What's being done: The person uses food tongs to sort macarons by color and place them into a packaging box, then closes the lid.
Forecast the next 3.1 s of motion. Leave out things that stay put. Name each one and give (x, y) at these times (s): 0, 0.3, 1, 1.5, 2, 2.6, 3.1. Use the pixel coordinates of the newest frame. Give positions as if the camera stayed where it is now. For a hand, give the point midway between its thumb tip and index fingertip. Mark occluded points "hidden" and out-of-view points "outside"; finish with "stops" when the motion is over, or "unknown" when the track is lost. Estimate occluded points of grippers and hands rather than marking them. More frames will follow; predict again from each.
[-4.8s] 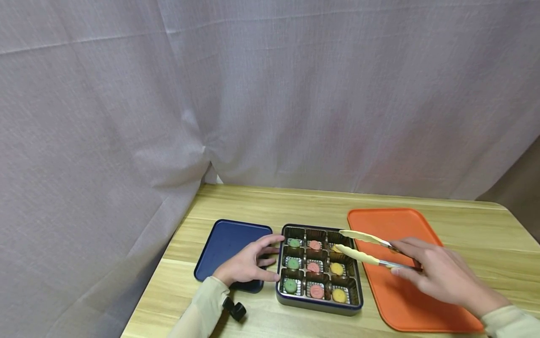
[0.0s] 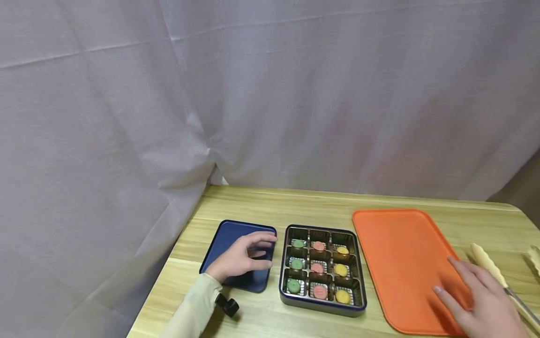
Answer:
left hand: (283, 249) (266, 243) (233, 242) (228, 246) (227, 244) (223, 243) (221, 242)
right hand: (449, 268) (428, 271) (402, 270) (371, 263) (359, 262) stops

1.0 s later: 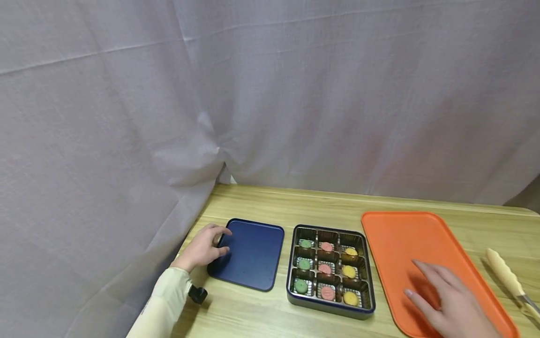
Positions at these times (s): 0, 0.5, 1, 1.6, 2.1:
left hand: (241, 241) (235, 244) (234, 243) (231, 241) (229, 241)
right hand: (413, 274) (381, 266) (368, 264) stops

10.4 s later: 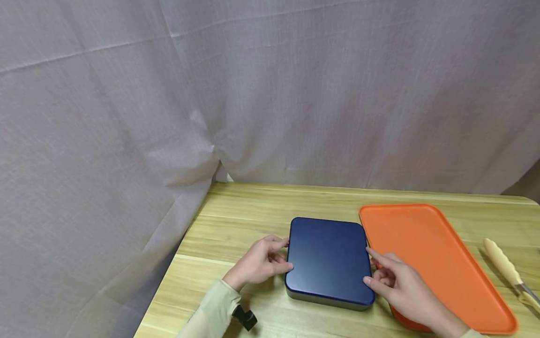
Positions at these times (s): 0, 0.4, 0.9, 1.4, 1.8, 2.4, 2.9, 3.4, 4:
left hand: (300, 251) (301, 251) (305, 233) unknown
right hand: (371, 260) (370, 260) (362, 244) (352, 237) (351, 237) (347, 252) (347, 256) stops

